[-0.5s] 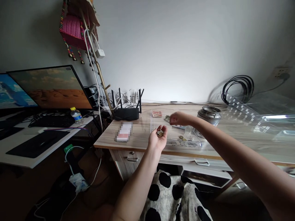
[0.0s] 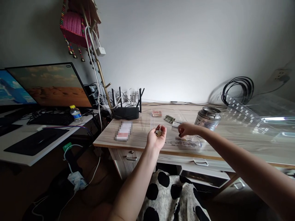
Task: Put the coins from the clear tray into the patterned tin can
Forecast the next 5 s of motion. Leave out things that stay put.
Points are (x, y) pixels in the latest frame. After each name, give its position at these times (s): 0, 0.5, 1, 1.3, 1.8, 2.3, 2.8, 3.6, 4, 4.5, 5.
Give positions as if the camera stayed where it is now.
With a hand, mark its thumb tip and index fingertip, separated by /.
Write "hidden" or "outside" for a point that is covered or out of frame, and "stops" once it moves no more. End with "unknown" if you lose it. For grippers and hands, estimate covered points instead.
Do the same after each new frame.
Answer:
handful of coins: (158, 133) (159, 132) (160, 132) (163, 132) (167, 130) (173, 130) (174, 127) (171, 128) stops
small coin: hidden hidden hidden (181, 138) (182, 130) (198, 108) (208, 109) hidden hidden hidden hidden
left hand: (157, 128)/(158, 126) (158, 127)/(159, 126) (159, 127)/(160, 126) (161, 127)/(163, 125) (167, 125)/(168, 123) (173, 127)/(173, 124) (174, 123)/(174, 122) (171, 123)/(173, 121) stops

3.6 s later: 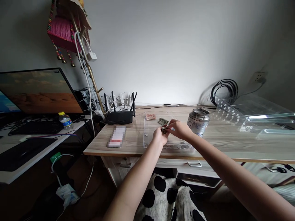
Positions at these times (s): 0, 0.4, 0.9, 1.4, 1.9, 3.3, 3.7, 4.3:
small coin: hidden hidden hidden hidden hidden (170, 125) (201, 111) hidden
right hand: (167, 130)/(166, 130) (184, 116)/(181, 115) (194, 111)/(192, 110) (171, 126)/(170, 127) (175, 118)/(175, 118) (175, 123)/(173, 124) (203, 111)/(201, 111) (168, 130)/(166, 130)

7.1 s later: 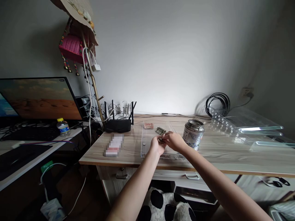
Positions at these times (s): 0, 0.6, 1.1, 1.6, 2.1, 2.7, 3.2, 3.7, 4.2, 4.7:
small coin: (162, 139) (193, 122) (192, 122) hidden hidden hidden hidden hidden hidden hidden
small coin: hidden hidden hidden hidden (165, 134) (194, 121) stops
right hand: (163, 140)/(162, 142) (194, 122)/(194, 122) (193, 123)/(193, 122) (182, 126)/(180, 125) (170, 132)/(167, 132) (195, 122)/(195, 123) stops

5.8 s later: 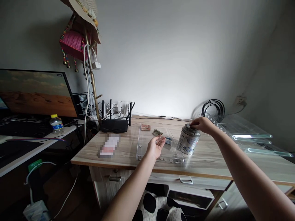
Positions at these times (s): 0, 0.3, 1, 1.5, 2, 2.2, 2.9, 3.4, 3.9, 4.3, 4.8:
small coin: hidden hidden hidden hidden hidden (155, 142) (191, 126) hidden hidden hidden hidden
left hand: (158, 137)/(160, 136) (158, 137)/(160, 136) (153, 135)/(159, 135) (158, 137)/(159, 136) (153, 135)/(159, 134) (152, 134)/(160, 134) (154, 128)/(159, 129) (144, 146)/(147, 143) (145, 148)/(147, 144) (140, 149)/(144, 145) (139, 149)/(143, 147)
right hand: (191, 126)/(190, 127) (191, 125)/(190, 125) (168, 139)/(163, 137) (179, 129)/(177, 128) (175, 131)/(173, 130) (157, 144)/(154, 144) (193, 127)/(190, 126) (160, 152)/(157, 149) (159, 158)/(156, 157) (161, 158)/(157, 156) (156, 159)/(154, 157)

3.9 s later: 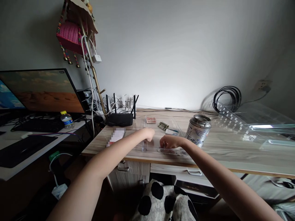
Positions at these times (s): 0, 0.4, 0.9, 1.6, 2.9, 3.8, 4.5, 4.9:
silver coin: (162, 149) (161, 149) (160, 148) (203, 118) hidden hidden hidden hidden
silver coin: hidden hidden hidden hidden (143, 127) (153, 124) (158, 125) (201, 118)
left hand: (150, 141)/(153, 137) (145, 142)/(150, 139) (145, 142)/(148, 140) (147, 145)/(148, 145) (144, 120)/(144, 120) (155, 121)/(156, 120) (155, 116)/(165, 122) (162, 120)/(167, 126)
right hand: (165, 151)/(163, 150) (168, 151)/(164, 149) (162, 152)/(160, 150) (204, 119)/(203, 118) (146, 149)/(146, 145) (199, 117)/(199, 116) (161, 127)/(161, 130) (204, 117)/(202, 117)

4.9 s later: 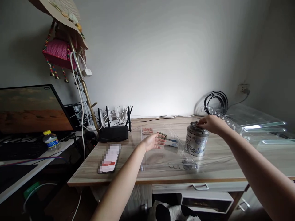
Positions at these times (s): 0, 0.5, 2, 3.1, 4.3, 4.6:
left hand: (159, 132)/(165, 137) (172, 167)/(176, 163) (172, 140)/(174, 144) (172, 145)/(174, 148) (167, 168)/(170, 163) (168, 168)/(170, 164)
right hand: (200, 124)/(198, 125) (188, 161)/(182, 160) (171, 139)/(168, 140) (172, 143)/(170, 144) (176, 159)/(172, 157) (176, 161)/(173, 161)

